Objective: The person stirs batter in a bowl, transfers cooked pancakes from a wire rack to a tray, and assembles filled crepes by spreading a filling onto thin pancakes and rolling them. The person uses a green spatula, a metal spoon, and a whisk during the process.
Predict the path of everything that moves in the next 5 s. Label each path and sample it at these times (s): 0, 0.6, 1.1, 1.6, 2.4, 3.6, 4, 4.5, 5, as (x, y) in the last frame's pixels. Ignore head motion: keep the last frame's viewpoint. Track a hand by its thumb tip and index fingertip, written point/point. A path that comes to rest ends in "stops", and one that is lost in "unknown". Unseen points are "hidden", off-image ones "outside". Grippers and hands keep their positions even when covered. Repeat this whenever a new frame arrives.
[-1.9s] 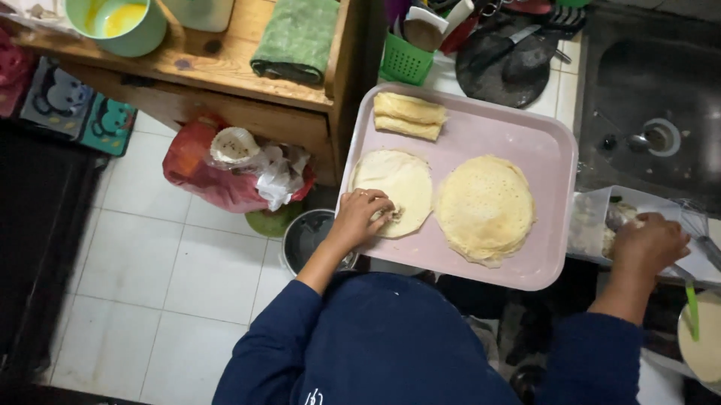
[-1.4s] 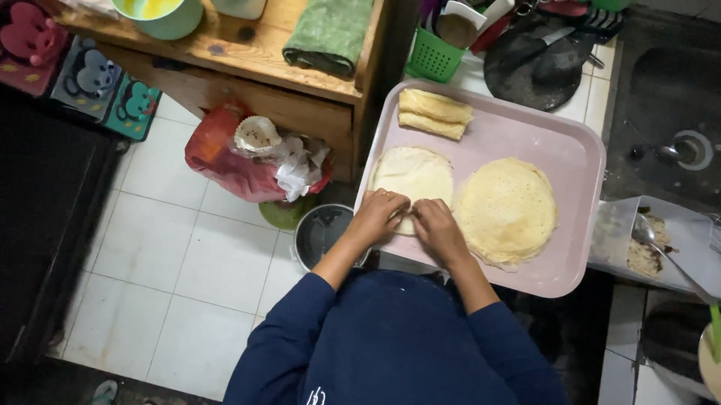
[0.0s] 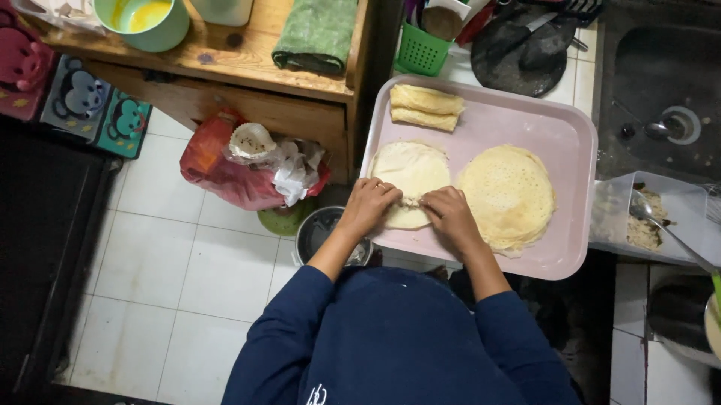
left hand: (393, 203)/(398, 200) (397, 208)/(401, 198) (396, 209)/(404, 191) (409, 211)/(419, 197) (385, 199)/(389, 191) (401, 209)/(403, 200) (406, 215)/(409, 194) (400, 212)/(404, 190) (401, 211)/(404, 189)
right hand: (421, 208)/(420, 205) (408, 208)/(408, 202) (418, 241)/(419, 240) (509, 221)/(508, 216) (609, 206)/(614, 189) (409, 209)/(406, 200) (420, 213)/(422, 197) (421, 216)/(423, 191) (416, 213)/(413, 197)

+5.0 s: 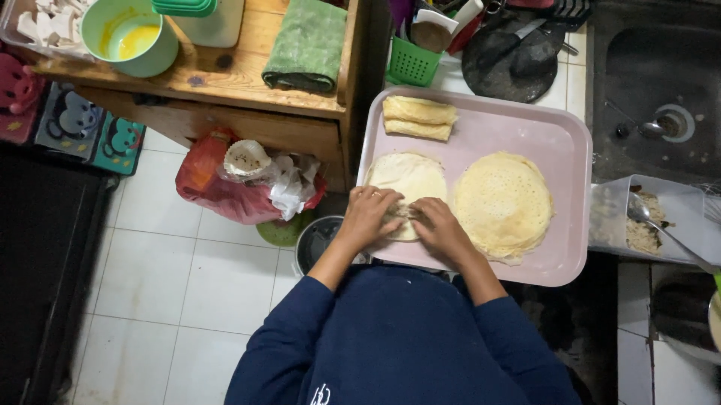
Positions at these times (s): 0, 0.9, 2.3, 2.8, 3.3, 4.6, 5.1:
left hand: (399, 222)/(401, 199) (381, 241)/(379, 225) (398, 221)/(405, 191) (395, 211)/(402, 198) (372, 198)/(369, 178) (380, 199)/(388, 187) (381, 208)/(389, 193)
right hand: (414, 223)/(410, 207) (418, 236)/(419, 231) (408, 215)/(410, 195) (404, 216)/(404, 195) (394, 219)/(395, 200) (432, 198)/(431, 185) (413, 223)/(428, 199)

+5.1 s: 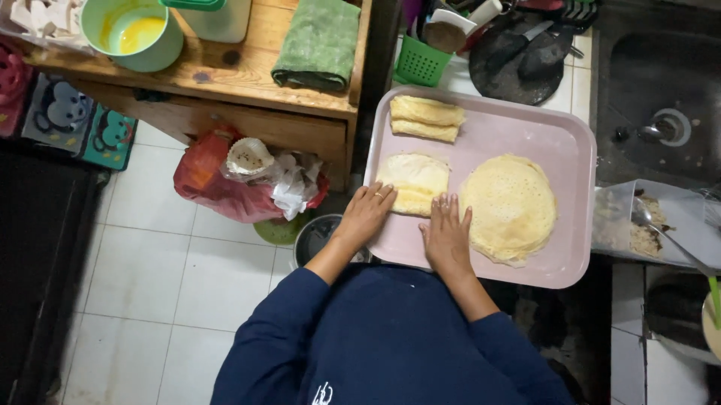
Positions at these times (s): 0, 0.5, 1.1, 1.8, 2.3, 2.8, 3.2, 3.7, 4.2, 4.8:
thin crepe wrapper: (413, 186) (414, 185) (416, 179) (419, 179) (422, 176) (419, 169) (421, 166) (424, 154) (421, 146) (423, 144)
left hand: (387, 210)/(395, 195) (390, 208)/(393, 203) (390, 182)/(395, 179) (403, 206)/(416, 191) (403, 188)/(411, 179) (404, 181)/(417, 170) (405, 188)/(418, 163) (413, 163)/(427, 152) (395, 165)/(393, 142) (396, 146)/(398, 134)
right hand: (419, 225)/(434, 201) (435, 223)/(435, 212) (439, 191)/(435, 184) (429, 203)/(430, 189) (435, 182)/(431, 177) (426, 180)/(426, 175) (425, 181)/(428, 163) (433, 155)/(435, 145) (439, 164)/(449, 139) (440, 159)/(445, 140)

